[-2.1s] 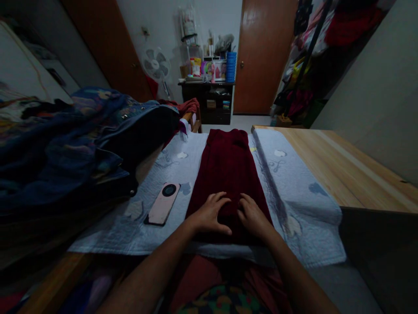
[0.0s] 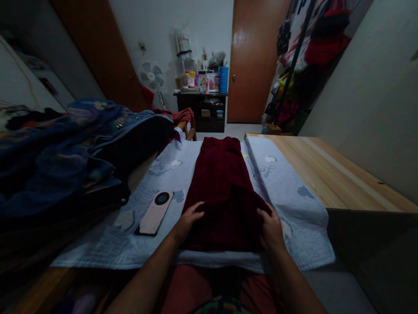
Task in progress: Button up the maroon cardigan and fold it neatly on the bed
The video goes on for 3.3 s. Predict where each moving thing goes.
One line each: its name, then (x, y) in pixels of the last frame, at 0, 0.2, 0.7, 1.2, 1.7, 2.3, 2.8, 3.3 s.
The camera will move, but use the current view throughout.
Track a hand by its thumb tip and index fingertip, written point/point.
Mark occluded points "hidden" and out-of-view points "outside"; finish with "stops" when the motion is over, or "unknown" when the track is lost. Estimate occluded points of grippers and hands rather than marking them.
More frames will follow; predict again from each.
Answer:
left hand: (205, 213)/(209, 202) (209, 220)/(215, 207) (221, 226)/(222, 216) (231, 187)/(231, 178) (238, 173)/(236, 166) (232, 162)/(231, 146) (226, 169)/(217, 156) (221, 179)/(215, 166)
right hand: (257, 208)/(258, 199) (263, 206)/(266, 197) (271, 201)/(267, 196) (272, 205)/(268, 200) (271, 207)/(266, 201) (242, 214)/(236, 201) (237, 217)/(232, 210) (249, 211)/(247, 198)

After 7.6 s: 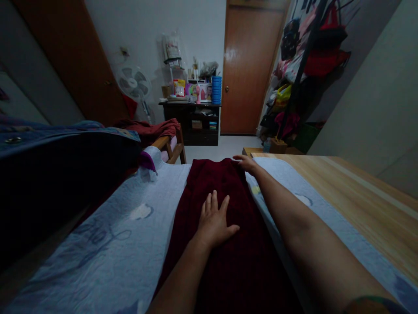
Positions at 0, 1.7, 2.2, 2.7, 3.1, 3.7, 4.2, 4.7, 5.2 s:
left hand: (236, 229)/(228, 197) (221, 203)/(220, 191) (218, 202)/(214, 195) (216, 203)/(213, 196) (216, 203)/(216, 189) (216, 203)/(218, 196) (224, 206)/(222, 197) (220, 204)/(217, 195) (221, 205)/(218, 197)
right hand: (237, 165)/(232, 159) (232, 169)/(232, 166) (225, 179)/(225, 180) (233, 172)/(229, 170) (232, 167)/(229, 164) (230, 165)/(228, 163) (234, 168)/(231, 165) (232, 166)/(235, 163) (220, 177)/(230, 169)

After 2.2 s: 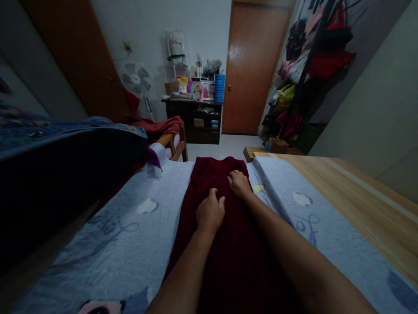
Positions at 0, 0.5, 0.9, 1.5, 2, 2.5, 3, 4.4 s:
right hand: (228, 177)/(228, 178) (236, 170)/(232, 169) (235, 165)/(232, 163) (233, 163)/(231, 162) (236, 166)/(233, 164) (235, 165)/(238, 161) (223, 175)/(233, 167) (224, 176)/(231, 167)

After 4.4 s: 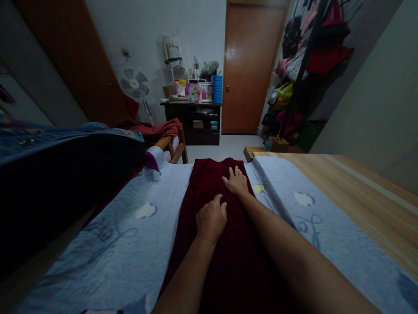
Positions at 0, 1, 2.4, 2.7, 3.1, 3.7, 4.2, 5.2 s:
maroon cardigan: (223, 229) (223, 229) (223, 229) (223, 229) (223, 229) (223, 229) (219, 244) (220, 239)
left hand: (224, 204)/(221, 196) (220, 203)/(217, 195) (219, 204)/(223, 195) (223, 218)/(217, 196) outside/(229, 291) outside (188, 215)/(188, 204) (198, 180)/(201, 180)
right hand: (223, 177)/(231, 168) (224, 191)/(226, 182) (226, 287)/(234, 245) outside/(238, 279) outside/(247, 310) outside (215, 235)/(217, 213) (216, 236)/(216, 216)

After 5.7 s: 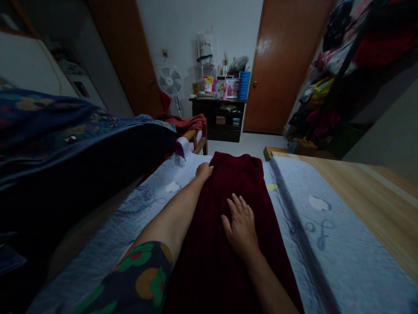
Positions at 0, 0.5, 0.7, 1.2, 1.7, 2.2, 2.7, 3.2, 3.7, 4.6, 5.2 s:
left hand: (213, 168)/(212, 170) (212, 165)/(209, 166) (213, 170)/(210, 171) (208, 165)/(208, 164) (235, 176)/(230, 168) (235, 181)/(233, 173) (232, 220)/(237, 204) (231, 220)/(236, 206) (233, 285)/(247, 264) outside outside

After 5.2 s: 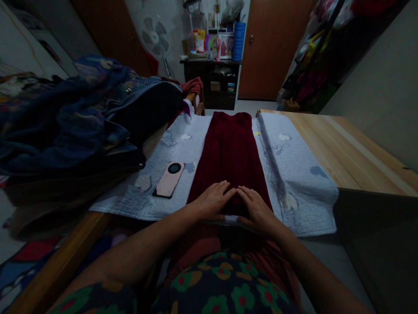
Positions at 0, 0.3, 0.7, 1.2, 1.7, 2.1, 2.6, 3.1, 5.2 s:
maroon cardigan: (229, 158) (229, 158) (229, 158) (229, 158) (231, 160) (230, 161) (230, 167) (229, 169) (241, 132)
left hand: (224, 219)/(236, 190) (224, 216)/(236, 189) (224, 212)/(236, 189) (225, 204)/(234, 191) (224, 200)/(229, 188) (222, 197)/(229, 188) (229, 172)/(234, 167) (247, 161)/(254, 151) unknown
right hand: (240, 217)/(235, 190) (241, 214)/(236, 190) (241, 213)/(235, 190) (237, 214)/(235, 188) (237, 201)/(229, 186) (238, 197)/(230, 186) (238, 193)/(229, 187) (238, 190)/(230, 187) (248, 100)/(243, 96)

